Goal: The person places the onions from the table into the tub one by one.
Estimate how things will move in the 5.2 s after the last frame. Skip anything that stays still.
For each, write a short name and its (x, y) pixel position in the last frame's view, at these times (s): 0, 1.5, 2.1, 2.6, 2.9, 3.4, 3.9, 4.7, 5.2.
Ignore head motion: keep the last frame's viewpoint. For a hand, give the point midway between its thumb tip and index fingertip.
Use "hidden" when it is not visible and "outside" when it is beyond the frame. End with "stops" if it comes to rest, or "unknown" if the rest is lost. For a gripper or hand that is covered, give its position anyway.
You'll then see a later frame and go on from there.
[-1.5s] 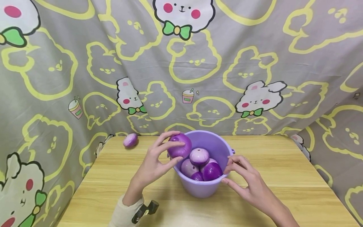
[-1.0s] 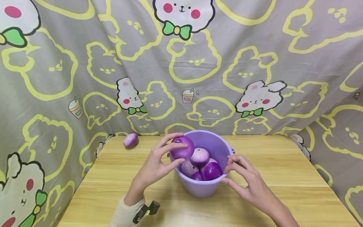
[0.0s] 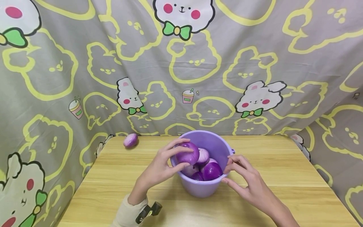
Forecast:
purple onion: (188, 154) (189, 168) stops
left hand: (191, 160) (184, 156) (177, 149) (170, 144) (167, 142) (163, 140) (160, 138) (155, 136) (150, 135)

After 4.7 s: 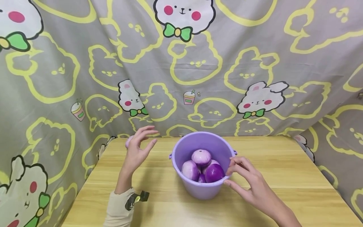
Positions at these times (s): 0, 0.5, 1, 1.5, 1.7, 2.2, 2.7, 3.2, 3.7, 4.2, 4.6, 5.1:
left hand: (156, 137) (151, 136) (144, 133) (139, 135) (136, 136) (135, 137) (135, 136) (134, 137) (134, 137) (134, 138) stops

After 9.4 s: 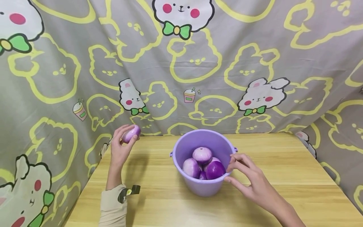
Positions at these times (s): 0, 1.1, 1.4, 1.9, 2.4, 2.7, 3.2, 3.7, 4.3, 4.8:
pale purple onion: (132, 134) (131, 131) (132, 130) (138, 130) (143, 131) (145, 132) (149, 133) (151, 133) (155, 134) (159, 135)
left hand: (134, 132) (134, 131) (135, 131) (141, 133) (146, 134) (148, 135) (152, 137) (154, 138) (158, 140) (163, 141)

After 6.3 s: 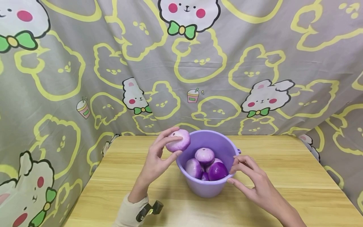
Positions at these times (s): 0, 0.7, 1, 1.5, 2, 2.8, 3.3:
pale purple onion: (178, 141) (186, 145) (190, 148) (194, 149) (211, 169) stops
left hand: (181, 147) (190, 152) (193, 154) (197, 157) (196, 156) (188, 147) (176, 139)
right hand: (230, 179) (230, 179) (230, 179) (230, 180) (230, 179) (230, 180) (230, 171)

